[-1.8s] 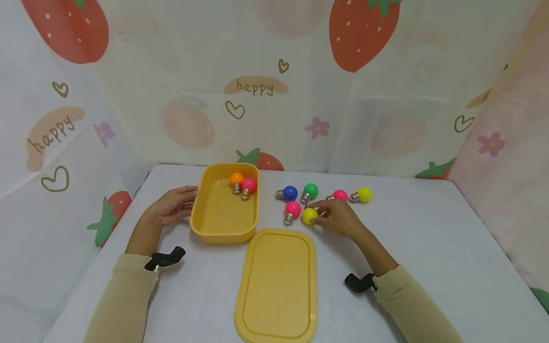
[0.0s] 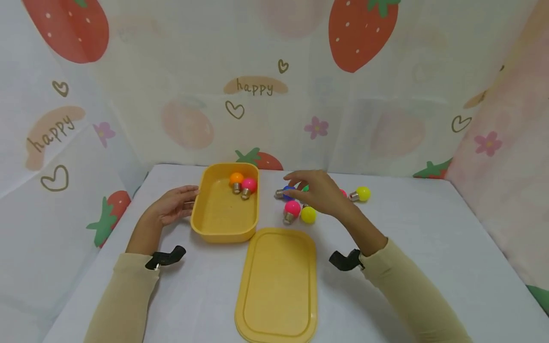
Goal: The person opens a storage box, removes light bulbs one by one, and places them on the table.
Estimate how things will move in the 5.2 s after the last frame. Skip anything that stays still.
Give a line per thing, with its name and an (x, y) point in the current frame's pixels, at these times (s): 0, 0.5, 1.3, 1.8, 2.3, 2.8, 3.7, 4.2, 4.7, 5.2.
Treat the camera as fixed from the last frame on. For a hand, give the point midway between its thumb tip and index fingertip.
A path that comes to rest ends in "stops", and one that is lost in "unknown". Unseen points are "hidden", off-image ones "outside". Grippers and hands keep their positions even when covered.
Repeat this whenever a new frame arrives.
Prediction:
pink light bulb: (248, 187) (248, 187) (247, 186) (245, 186) (243, 187) (243, 186) (259, 180) (271, 190) (291, 196) (310, 205)
right hand: (281, 188) (257, 178) (243, 183) (246, 185) (246, 185) (244, 185) (255, 182) (268, 191) (288, 197) (305, 205)

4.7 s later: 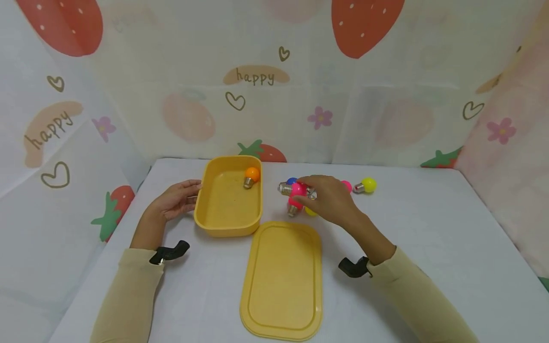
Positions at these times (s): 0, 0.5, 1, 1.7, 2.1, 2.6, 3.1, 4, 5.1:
pink light bulb: (294, 190) (313, 198) (328, 194) (335, 200) (332, 204) (331, 206) stops
right hand: (291, 191) (308, 198) (323, 193) (329, 197) (326, 201) (326, 201) (326, 202) (333, 187) (270, 175)

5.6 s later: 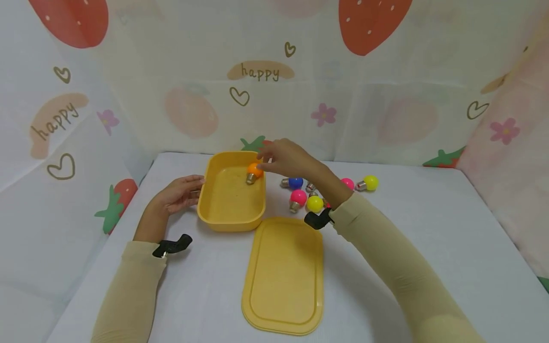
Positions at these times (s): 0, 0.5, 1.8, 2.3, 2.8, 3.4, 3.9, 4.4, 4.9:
orange light bulb: (254, 172) (252, 172) (247, 178) (249, 171) (262, 170) (275, 182) (293, 198) (310, 202) (322, 198)
right hand: (254, 165) (246, 171) (247, 175) (249, 174) (258, 173) (271, 184) (286, 199) (304, 201) (316, 199)

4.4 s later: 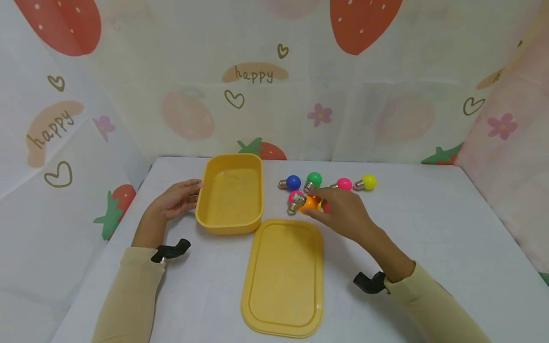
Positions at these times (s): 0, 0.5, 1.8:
orange light bulb: (307, 202) (319, 198) (350, 200)
right hand: (300, 202) (313, 199) (342, 197)

